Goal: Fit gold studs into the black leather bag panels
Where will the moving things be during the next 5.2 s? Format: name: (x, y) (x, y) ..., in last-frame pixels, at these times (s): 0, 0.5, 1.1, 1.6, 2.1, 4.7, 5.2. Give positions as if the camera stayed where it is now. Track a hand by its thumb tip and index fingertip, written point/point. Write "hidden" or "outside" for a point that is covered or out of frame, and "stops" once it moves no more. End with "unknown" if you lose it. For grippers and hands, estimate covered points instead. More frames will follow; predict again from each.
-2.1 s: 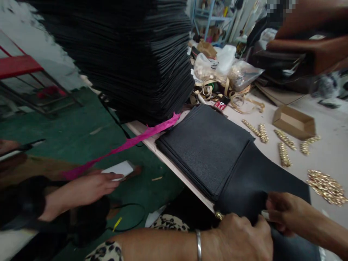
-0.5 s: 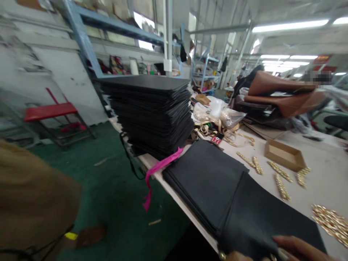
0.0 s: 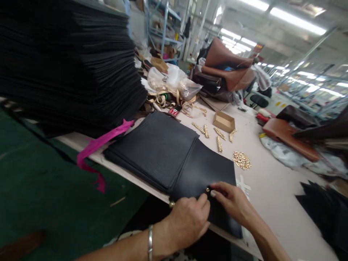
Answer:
black leather panel: (208, 185) (206, 180) (206, 177) (199, 172) (197, 171) (207, 182) (207, 182)
left hand: (208, 225)/(206, 207) (208, 222)/(207, 208) (208, 222)/(207, 207) (207, 208)/(203, 210) (207, 211)/(204, 207) unknown
right hand: (212, 191)/(207, 187) (212, 191)/(209, 192) (209, 191)/(208, 193) (205, 195)/(211, 200) (207, 193)/(211, 195) (209, 190)/(207, 194) (213, 192)/(211, 194)

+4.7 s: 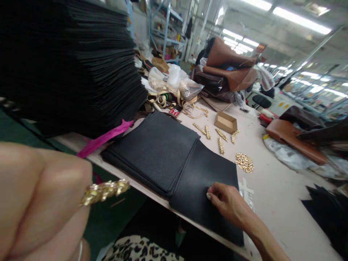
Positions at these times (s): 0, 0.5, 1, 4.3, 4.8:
black leather panel: (209, 188) (209, 188) (209, 188) (209, 185) (236, 191)
right hand: (211, 193)/(209, 197) (215, 196)/(213, 198) (214, 196)/(212, 198) (230, 177)/(234, 172) unknown

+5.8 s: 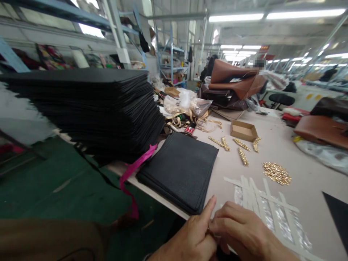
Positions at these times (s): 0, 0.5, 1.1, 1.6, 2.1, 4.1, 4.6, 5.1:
black leather panel: (181, 168) (181, 168) (178, 183) (205, 204) (207, 201) hidden (252, 220) (251, 216)
strip of gold studs: (190, 216) (161, 214) (166, 239) (178, 251) hidden hidden (212, 238) (209, 236)
gold stud: hidden hidden hidden (207, 200) (202, 199) hidden hidden (256, 225)
left hand: (216, 237)/(215, 198) (171, 203)/(167, 193) (176, 191)/(176, 194) (196, 212)/(197, 205) (194, 203)/(192, 216) unknown
right hand: (220, 233)/(212, 242) (194, 164)/(189, 164) (196, 182)/(193, 184) (205, 198)/(205, 198) (201, 199)/(202, 201) (276, 179)/(271, 179) (275, 178)/(272, 179) (265, 230)/(261, 233)

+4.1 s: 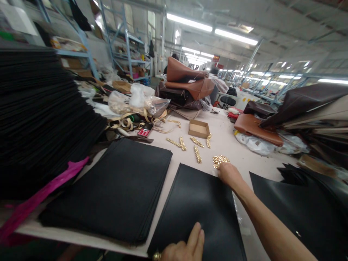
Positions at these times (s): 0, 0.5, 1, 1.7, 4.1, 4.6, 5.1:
black leather panel: hidden (203, 222) (200, 219) (201, 220) (290, 220) (286, 223) (284, 233)
strip of gold studs: hidden (165, 260) outside outside hidden hidden (182, 259)
gold stud: hidden hidden (205, 227) hidden (289, 227) (297, 234) (297, 245)
right hand: (223, 172)/(221, 173) (222, 171)/(221, 172) (212, 229)/(210, 232) (208, 229)/(206, 234) (324, 230)/(335, 237) (301, 216)/(305, 213) outside/(189, 255)

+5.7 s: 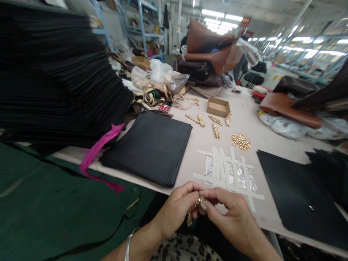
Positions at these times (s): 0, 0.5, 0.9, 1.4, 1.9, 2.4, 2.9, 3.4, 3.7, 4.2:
strip of gold studs: (193, 210) (203, 208) (195, 218) (196, 215) (203, 208) (198, 214) (192, 220) (154, 204) (143, 191) (143, 207)
gold stud: hidden hidden hidden hidden hidden hidden hidden (164, 187) (152, 181) (160, 181)
left hand: (202, 193)/(208, 196) (205, 200)/(205, 208) (205, 209)/(206, 207) (206, 209)/(207, 207) (204, 212)/(206, 208) (199, 215)/(200, 212) (184, 228)/(188, 215) (152, 202)/(156, 194) (147, 195)/(151, 186) (145, 180)/(149, 188)
right hand: (207, 203)/(197, 198) (213, 206)/(202, 202) (215, 208)/(203, 207) (215, 206)/(202, 202) (214, 208)/(201, 201) (212, 215)/(197, 206) (196, 220)/(190, 219) (163, 191)/(165, 190) (152, 183)/(153, 185) (157, 180)/(158, 182)

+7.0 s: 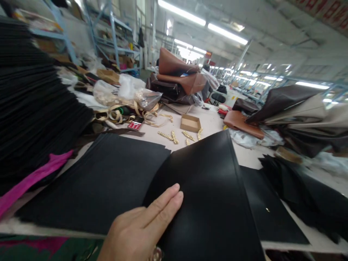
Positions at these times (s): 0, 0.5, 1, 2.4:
black leather panel: (201, 203) (189, 205) (182, 206) (180, 208)

